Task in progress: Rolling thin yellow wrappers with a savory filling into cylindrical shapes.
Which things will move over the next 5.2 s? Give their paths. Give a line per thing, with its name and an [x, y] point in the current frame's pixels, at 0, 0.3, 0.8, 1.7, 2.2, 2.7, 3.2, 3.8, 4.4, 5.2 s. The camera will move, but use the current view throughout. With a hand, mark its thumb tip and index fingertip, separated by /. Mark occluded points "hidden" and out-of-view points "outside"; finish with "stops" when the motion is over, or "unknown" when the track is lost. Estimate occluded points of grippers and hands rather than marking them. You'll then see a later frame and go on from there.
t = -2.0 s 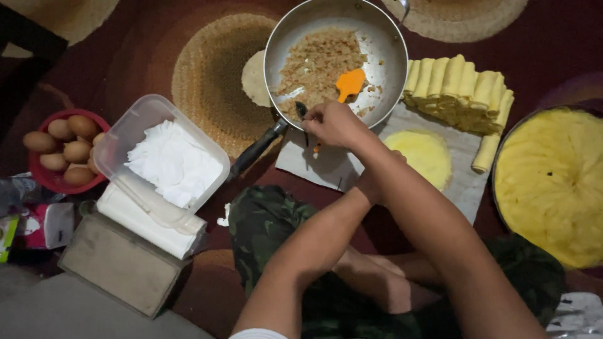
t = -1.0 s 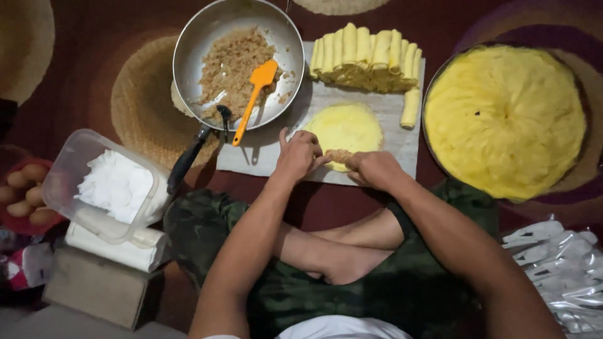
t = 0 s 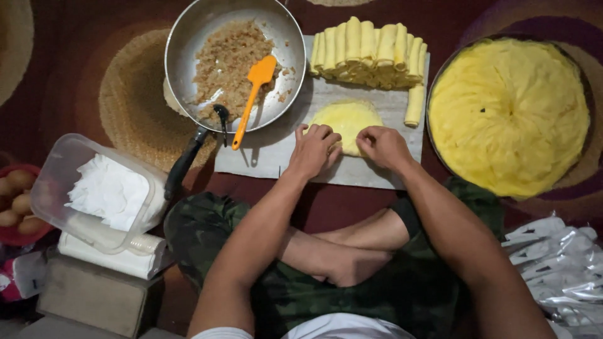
left hand: [338, 148]/[339, 140] [336, 154]/[338, 146] [338, 155]/[336, 147] [335, 153]/[334, 150] [328, 156]/[331, 147] [309, 149]/[309, 146] [325, 146]/[326, 147] [323, 150]/[320, 146] [322, 138]/[318, 140] [340, 150]/[340, 149]
right hand: [360, 144]/[360, 140] [360, 140]/[359, 133] [348, 158]/[345, 144] [356, 162]/[354, 146] [365, 161]/[366, 147] [377, 156]/[381, 155] [360, 153]/[359, 147] [351, 162]/[348, 144] stops

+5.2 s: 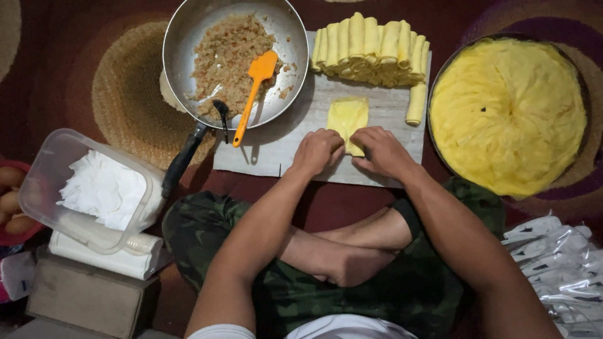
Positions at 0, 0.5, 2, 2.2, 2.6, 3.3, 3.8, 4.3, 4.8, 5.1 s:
left hand: [342, 148]/[341, 147] [344, 151]/[338, 153] [337, 148]/[339, 140] [342, 141]/[345, 139] [342, 161]/[337, 125] [342, 144]/[342, 137] [345, 151]/[343, 132] [342, 134]/[342, 129] [343, 142]/[345, 132] [342, 135]/[344, 130]
right hand: [355, 162]/[352, 138] [354, 160]/[342, 130] [356, 145]/[354, 122] [356, 143]/[355, 122] [356, 152]/[374, 132] [355, 147]/[362, 140] [358, 136]/[367, 128] [353, 141]/[355, 131] [349, 145]/[353, 135] [353, 138]/[357, 129]

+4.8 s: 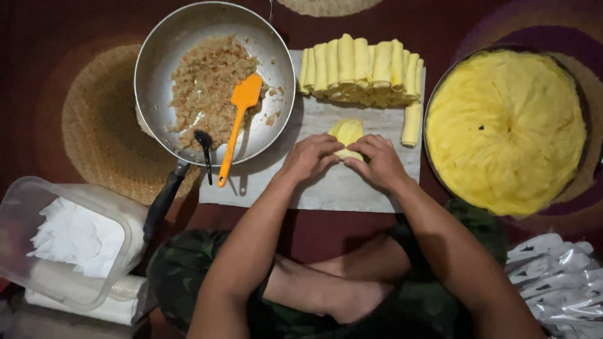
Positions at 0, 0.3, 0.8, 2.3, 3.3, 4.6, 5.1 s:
thin yellow wrapper with filling: [348, 141] [348, 142] [349, 142] [347, 138] [356, 144] [382, 116] [381, 119]
left hand: [339, 159]/[341, 148] [338, 152]/[340, 145] [340, 163]/[340, 144] [334, 131]/[332, 123] [345, 136]/[345, 120] [389, 129]/[372, 117] [391, 141]/[374, 115]
right hand: [346, 161]/[349, 149] [349, 154]/[353, 143] [355, 142]/[363, 127] [341, 150]/[354, 133] [359, 154]/[357, 135] [400, 178]/[402, 160] [402, 173]/[406, 158]

